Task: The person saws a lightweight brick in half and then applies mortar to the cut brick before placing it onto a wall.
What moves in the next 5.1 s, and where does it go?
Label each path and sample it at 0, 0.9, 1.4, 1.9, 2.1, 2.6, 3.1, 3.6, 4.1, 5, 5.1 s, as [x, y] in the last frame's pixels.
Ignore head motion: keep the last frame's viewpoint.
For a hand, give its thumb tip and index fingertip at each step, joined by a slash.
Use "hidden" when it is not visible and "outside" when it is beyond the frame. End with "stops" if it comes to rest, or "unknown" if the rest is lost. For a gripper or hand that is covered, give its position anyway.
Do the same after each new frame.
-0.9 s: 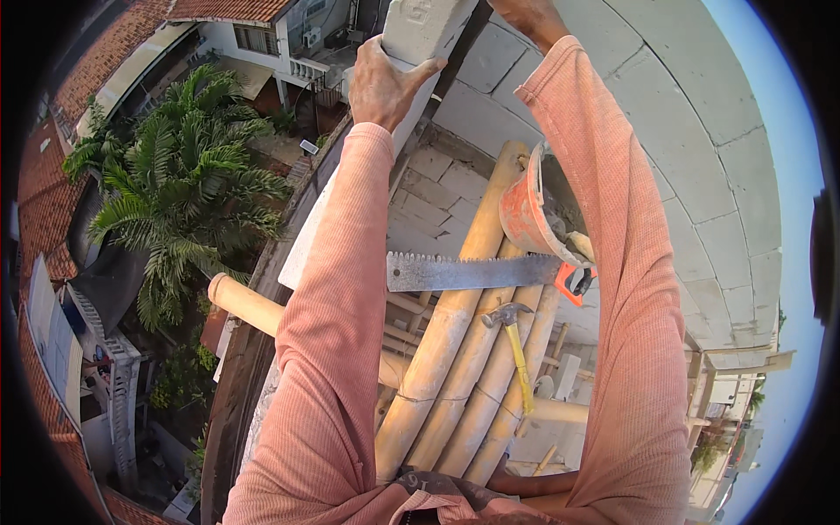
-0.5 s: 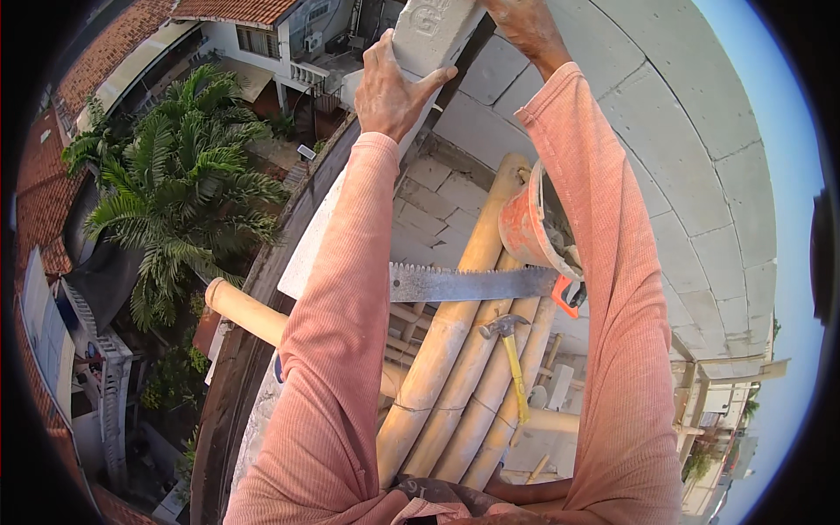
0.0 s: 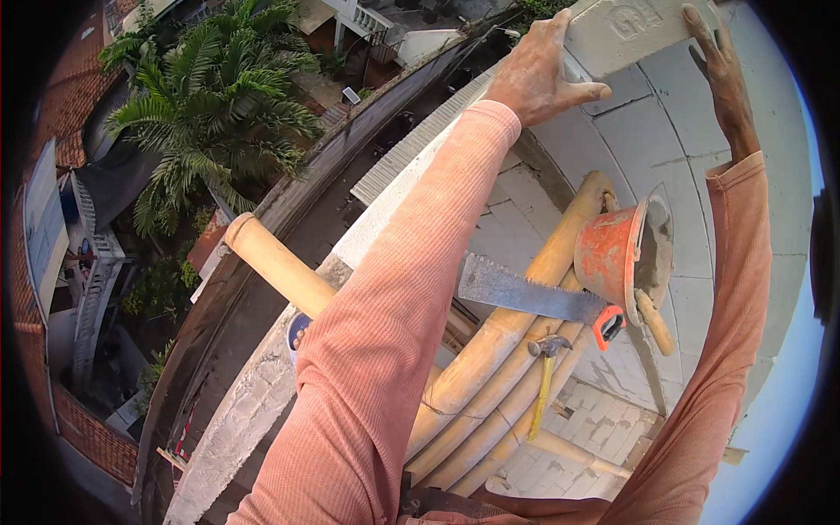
white lightweight brick: [637, 30] [660, 17] [649, 16] [651, 19] [643, 16] [650, 0] stops
left hand: [609, 81]/[575, 2] [623, 75]/[575, 13] [607, 74]/[567, 21] [608, 79]/[573, 26] [599, 72]/[556, 17] [452, 70]/[454, 66] [493, 85]/[480, 68] [645, 39]/outside [628, 54]/outside [603, 50]/outside [599, 46]/outside
right hand: [682, 9]/outside [700, 7]/outside outside outside outside [674, 21]/[692, 32] [697, 33]/[678, 43] [708, 287]/[716, 229] [642, 432]/[664, 404] [637, 475]/[664, 451] [636, 475]/[662, 453]

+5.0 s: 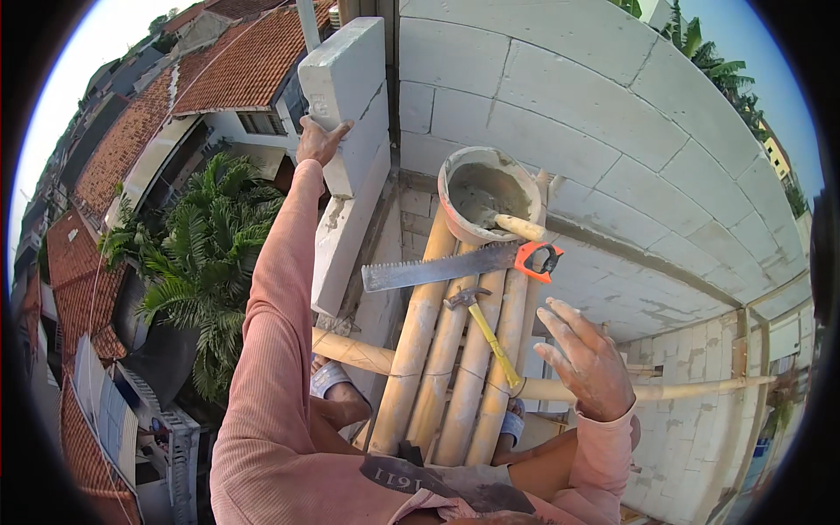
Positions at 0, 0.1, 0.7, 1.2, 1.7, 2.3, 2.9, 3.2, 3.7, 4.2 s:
left hand: [351, 124]/[311, 121] [350, 124]/[312, 122] [354, 121]/[310, 111] [349, 120]/[306, 113] [349, 121]/[307, 117] [351, 119]/[312, 119] [351, 117]/[307, 103] [349, 119]/[309, 106] [353, 143]/[301, 124] [423, 349]/[409, 309]
right hand: [544, 352]/[550, 315] [545, 352]/[552, 318] [548, 361]/[553, 331] [552, 371]/[555, 338] [551, 374]/[555, 342] [546, 372]/[549, 344] [550, 371]/[554, 343] [549, 374]/[552, 346] [542, 370]/[542, 346] [513, 371]/[513, 348]

